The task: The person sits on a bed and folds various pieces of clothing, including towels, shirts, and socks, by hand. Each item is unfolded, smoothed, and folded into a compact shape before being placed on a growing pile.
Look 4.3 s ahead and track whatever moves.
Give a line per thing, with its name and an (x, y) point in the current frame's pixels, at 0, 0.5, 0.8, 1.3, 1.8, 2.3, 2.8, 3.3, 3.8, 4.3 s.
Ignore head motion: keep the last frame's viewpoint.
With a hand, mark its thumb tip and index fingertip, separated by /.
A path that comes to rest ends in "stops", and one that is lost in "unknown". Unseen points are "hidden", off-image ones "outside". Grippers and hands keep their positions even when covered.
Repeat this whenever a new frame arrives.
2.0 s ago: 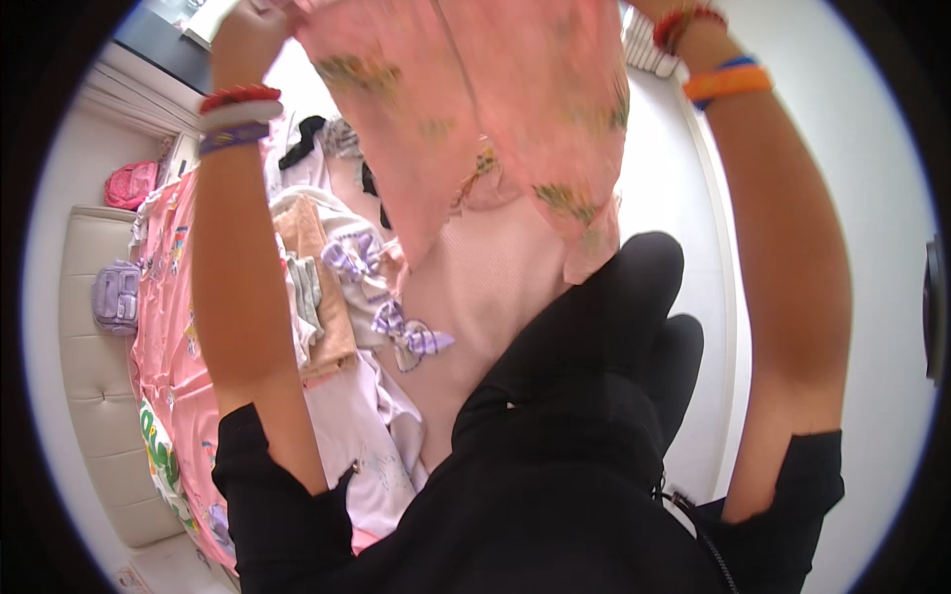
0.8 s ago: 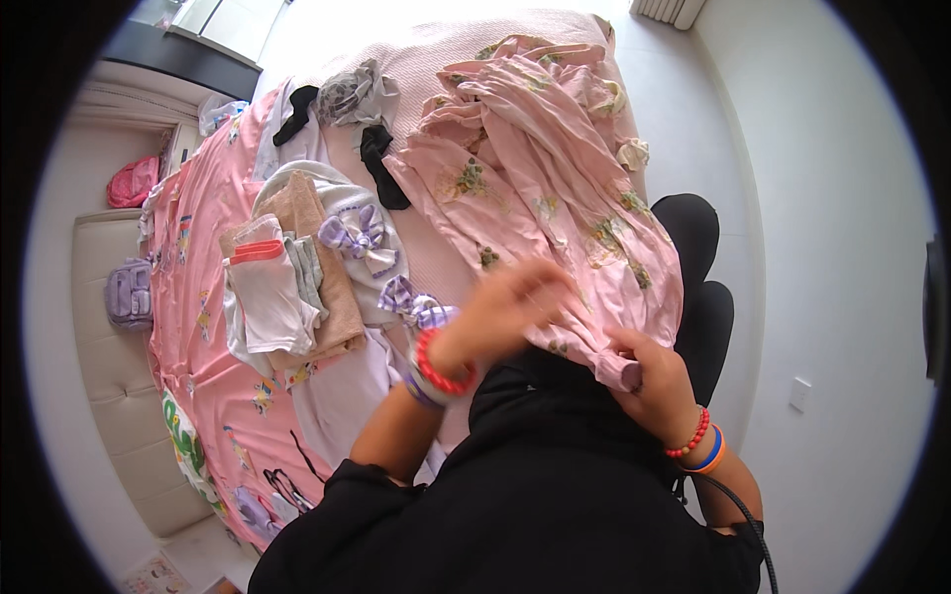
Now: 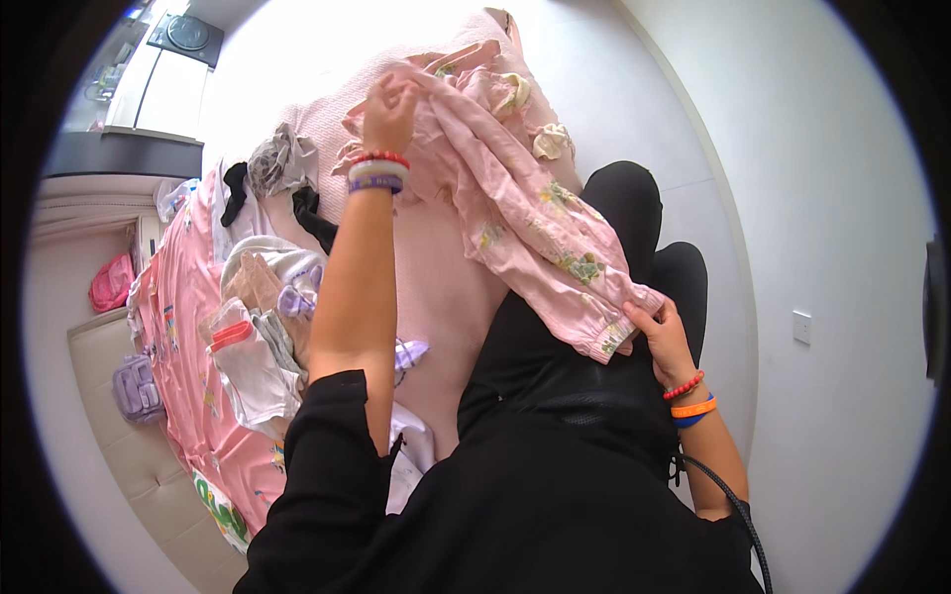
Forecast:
pink floral pajama pants: (513, 208) (522, 217) (499, 195) (480, 187) (477, 185) (443, 190) (473, 235) (462, 243) (379, 268) (345, 153)
pink floral pajama shirt: (461, 67) (461, 67) (461, 67) (461, 67) (461, 67) (461, 67) (461, 67) (461, 67) (401, 62) outside
left hand: (402, 85)/(389, 78) (519, 229)/(537, 205) (490, 232)/(517, 225) (514, 266)/(509, 253) (512, 300)/(505, 265) (419, 276)/(432, 261) (429, 212)/(420, 207) (435, 242)/(425, 227) (346, 280)/(336, 256) (318, 160)/(287, 160)
right hand: (629, 303)/(635, 290) (644, 314)/(633, 278) (575, 221)/(555, 218) (528, 224)/(541, 187) (564, 282)/(546, 252) (527, 243)/(516, 235) (506, 191)/(515, 178) (499, 213)/(498, 190) (426, 11)/(425, 3) unknown

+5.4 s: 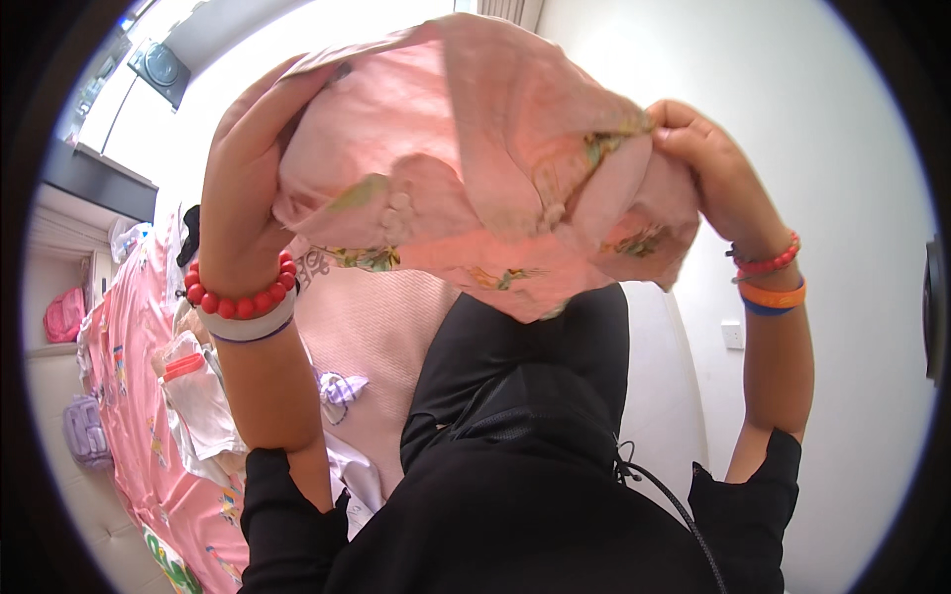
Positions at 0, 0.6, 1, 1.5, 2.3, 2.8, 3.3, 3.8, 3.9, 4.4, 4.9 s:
pink floral pajama shirt: (483, 171) (436, 102) (482, 19) (414, 151) (409, 278) (399, 266) (384, 216) (375, 180) (352, 178) (391, 273) (394, 272)
left hand: (310, 92)/(326, 59) outside unknown
right hand: (656, 131)/(638, 141) outside unknown

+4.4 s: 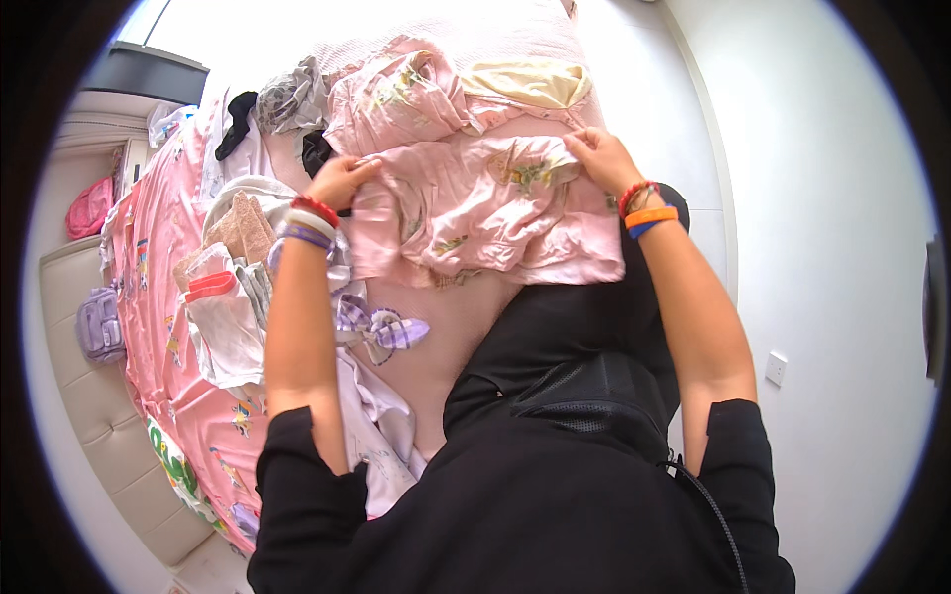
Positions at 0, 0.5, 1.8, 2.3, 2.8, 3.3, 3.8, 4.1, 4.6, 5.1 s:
pink floral pajama shirt: (483, 208) (487, 208) (489, 204) (495, 203) (528, 202) (530, 202) (533, 208) (431, 141) (407, 93) (392, 98)
left hand: (381, 160)/(380, 175) (411, 191)/(384, 181) (451, 197)/(419, 187) (410, 198)/(417, 189) (480, 192)/(480, 168) (467, 186)/(477, 164) (508, 210)/(480, 192) (399, 144)/(372, 130) (432, 106)/(404, 78) (518, 121)/(523, 98)
right hand: (559, 141)/(564, 147) (572, 195)/(593, 179) (521, 198)/(557, 180) (573, 177)/(559, 162) (594, 175)/(576, 166) (605, 165)/(584, 162) (558, 194)/(574, 172) (486, 117)/(489, 93) (588, 153)/(590, 140) (594, 168)/(600, 160)

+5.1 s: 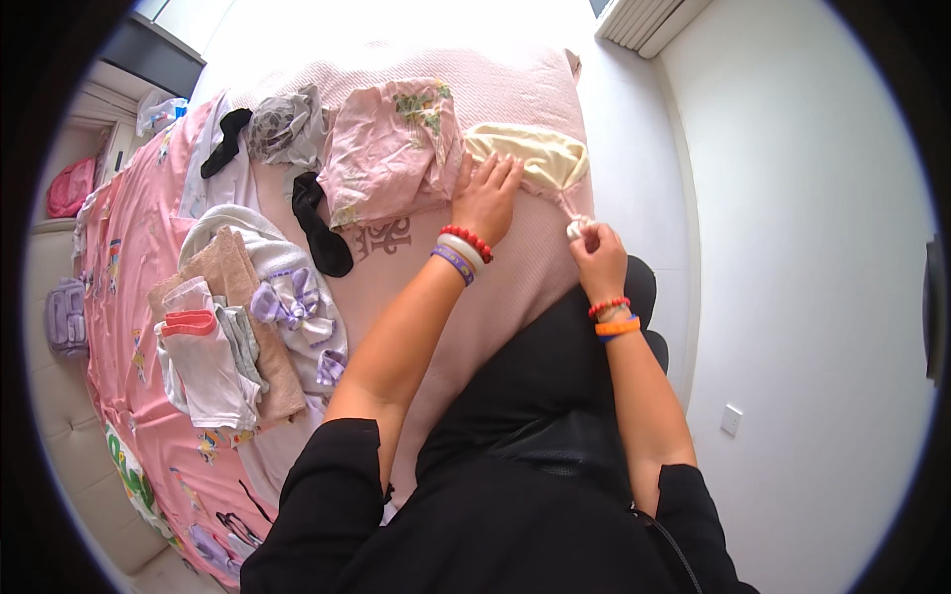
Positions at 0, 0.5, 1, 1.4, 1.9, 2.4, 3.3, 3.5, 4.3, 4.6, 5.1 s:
pink and cream hair towel cap: (532, 159) (585, 306) (638, 294) (711, 346) (557, 288) (476, 254) stops
black sock: (318, 224) (318, 224) (318, 224) (318, 224) (318, 224) (318, 224) (496, 385) (576, 308) outside (677, 540) (630, 450)
black sock: (226, 143) (226, 143) (226, 143) (226, 143) (226, 143) (222, 139) (520, 322) (604, 384) (684, 560) (638, 457) (611, 453)
left hand: (514, 189)/(523, 167) (547, 280)/(541, 263) (460, 296)/(455, 287) (341, 237)/(322, 232) (290, 167)/(271, 165) (226, 153)/(214, 156) (443, 391)/(446, 373) (538, 448)/(540, 435) (586, 579)/(593, 528) (613, 465)/(619, 416) (572, 453)/(625, 439)
right hand: (579, 242)/(585, 234) (715, 286)/(694, 270) (727, 288)/(692, 255) (731, 322)/(722, 300) (651, 297)/(653, 263) (632, 325)/(629, 307) (566, 379)/(533, 343) (605, 420)/(597, 369) (630, 518)/(634, 494) (649, 522)/(664, 505) (641, 418)/(646, 416)

